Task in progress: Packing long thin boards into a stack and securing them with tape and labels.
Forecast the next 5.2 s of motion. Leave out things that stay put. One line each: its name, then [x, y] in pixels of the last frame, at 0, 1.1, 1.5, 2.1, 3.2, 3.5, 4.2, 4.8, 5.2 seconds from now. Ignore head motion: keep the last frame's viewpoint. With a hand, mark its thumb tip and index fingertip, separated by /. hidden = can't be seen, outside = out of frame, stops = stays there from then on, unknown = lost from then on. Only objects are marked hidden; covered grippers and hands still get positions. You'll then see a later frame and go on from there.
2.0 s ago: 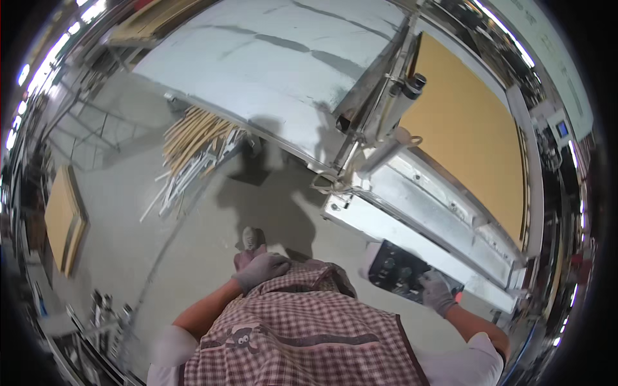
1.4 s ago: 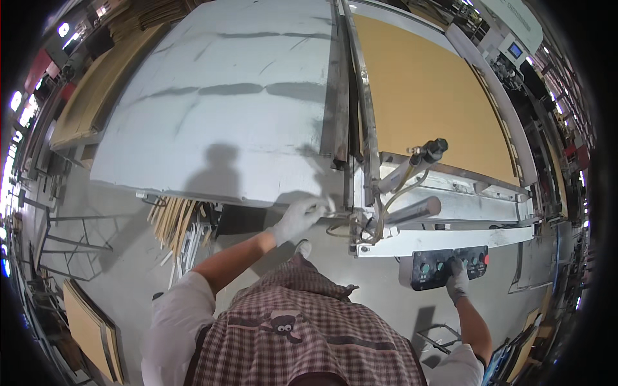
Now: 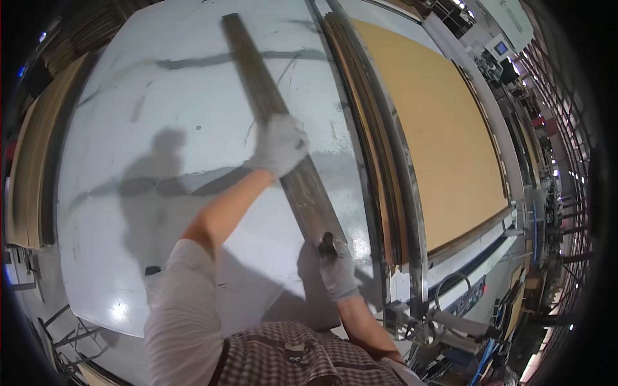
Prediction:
long dark metal bar: [276, 133] [321, 141] [344, 111] [370, 121] stops
plastic-wrapped bundle of long boards with black tape: hidden hidden hidden hidden hidden [370, 258] [370, 258] [347, 229] [374, 269]
left hand: [301, 139]/[292, 130] [316, 108]/[314, 102] [348, 113]/[327, 102] [296, 264]/[293, 235] [294, 283]/[296, 260] [286, 328]/[278, 319] [321, 339]/[318, 340] [325, 325]/[322, 326] [338, 289]/[338, 286]
right hand: [331, 239]/[325, 236] [332, 268]/[338, 252] [400, 319]/[399, 314] [435, 304]/[444, 291] [359, 330]/[357, 316] [348, 298]/[348, 292] [360, 248]/[370, 240] [357, 273]/[361, 264] [392, 318]/[387, 308]

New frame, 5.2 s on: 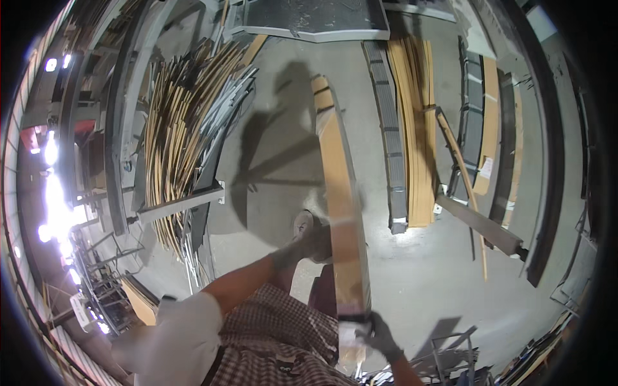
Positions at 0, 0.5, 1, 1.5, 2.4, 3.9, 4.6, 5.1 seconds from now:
plastic-wrapped bundle of long boards with black tape: [343, 207] [418, 266] hidden hidden hidden hidden hidden hidden
bunch of thin offcut strips: outside outside outside outside outside outside [39, 82] [89, 72]
left hand: [293, 226]/[305, 226] [363, 245]/[406, 254] unknown
right hand: [351, 331]/[360, 308] [344, 378]/[379, 339] outside/[405, 379] [379, 378]/[428, 344] unknown

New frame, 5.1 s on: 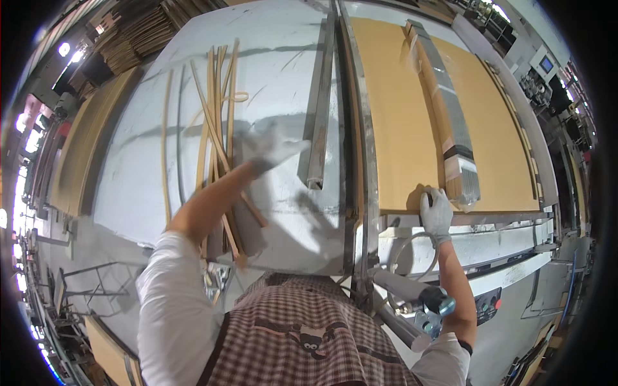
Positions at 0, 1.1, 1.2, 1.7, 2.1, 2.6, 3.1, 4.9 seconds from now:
bunch of thin offcut strips: [217, 145] [146, 198] [123, 214] hidden hidden hidden hidden hidden
left hand: [296, 143]/[277, 131] [192, 253]/[185, 239] [204, 272]/[196, 258] [341, 340]/[351, 331] outside/[400, 379] outside/[474, 385] [482, 361]/[481, 358] [563, 281]/[561, 282]
right hand: [425, 193]/[426, 190] [428, 343]/[428, 336] [400, 360]/[402, 356] outside outside outside [488, 379]/[487, 377] [545, 320]/[543, 322]

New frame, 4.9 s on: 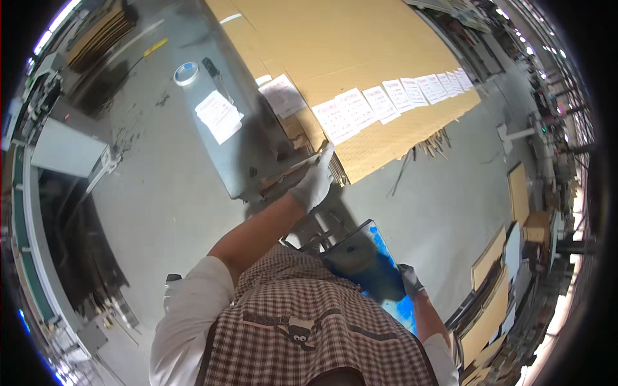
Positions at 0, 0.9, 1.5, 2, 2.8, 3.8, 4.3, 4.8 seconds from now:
roll of tape: hidden [341, 85] [348, 82] [357, 162] [413, 195] [345, 211] [387, 193] [384, 180]
stack of long tan boards with a paper label: [295, 58] [303, 73] [343, 130] [345, 136] [345, 136] [334, 138] [343, 148] [339, 151]
left hand: [324, 146]/[336, 148] [317, 134]/[325, 136] [347, 198]/[327, 195] [297, 154]/[311, 151] [368, 215]/[365, 214] [349, 212]/[350, 207] [393, 205]/[385, 180] [355, 198]/[342, 192]
right hand: [398, 262]/[394, 266] [332, 97]/[335, 95] [338, 95]/[340, 89] [358, 186]/[357, 178] [406, 197]/[401, 192] [363, 204]/[372, 192] [385, 201]/[378, 169] [386, 188]/[383, 191]

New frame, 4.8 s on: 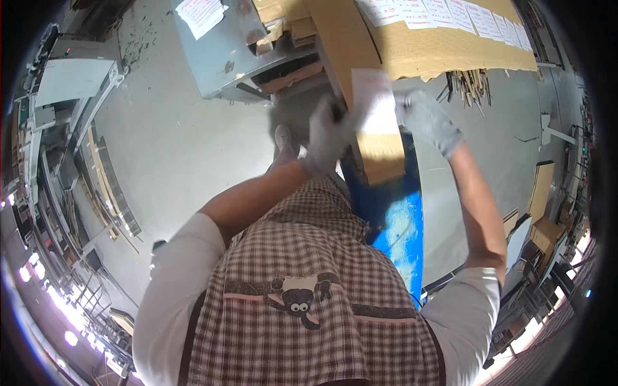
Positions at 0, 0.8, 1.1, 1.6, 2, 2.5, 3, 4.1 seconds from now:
roll of tape: [404, 106] [470, 118] [427, 122] [358, 133] [310, 144] [410, 109] [417, 128] [390, 151]
stack of long tan boards with a paper label: [350, 53] [395, 127] [395, 127] [395, 127] [384, 111] [371, 98] [377, 117] [387, 203]
left hand: [360, 115]/[345, 104] [332, 136]/[334, 149] [339, 126]/[343, 115] [330, 112]/[337, 103] [341, 148]/[342, 147] [392, 129]/[393, 80] [370, 162]/[356, 145] [364, 173]/[358, 165]
right hand: [404, 115]/[400, 119] [448, 121]/[435, 105] [382, 121]/[370, 117] [421, 139]/[435, 127] [375, 150]/[395, 132] [404, 113]/[407, 112] [410, 140]/[401, 132] [401, 167]/[388, 144]

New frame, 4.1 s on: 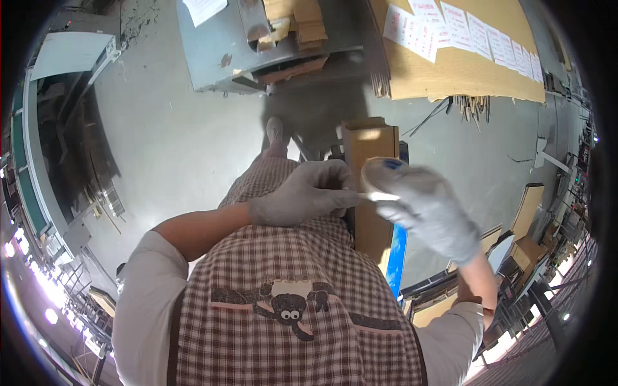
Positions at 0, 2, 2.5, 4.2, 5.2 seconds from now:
roll of tape: [384, 176] [425, 281] hidden [373, 141] [442, 157]
stack of long tan boards with a paper label: [374, 227] [369, 241] [353, 290] [180, 8] outside
left hand: [353, 194]/[348, 184] [370, 281]/[371, 276] [296, 292]/[342, 290] [206, 5]/outside [304, 97]/[324, 42]
right hand: [393, 192]/[383, 169] [427, 290]/[429, 266] [384, 382]/[399, 370] [356, 171]/[353, 114] [407, 163]/[424, 147]

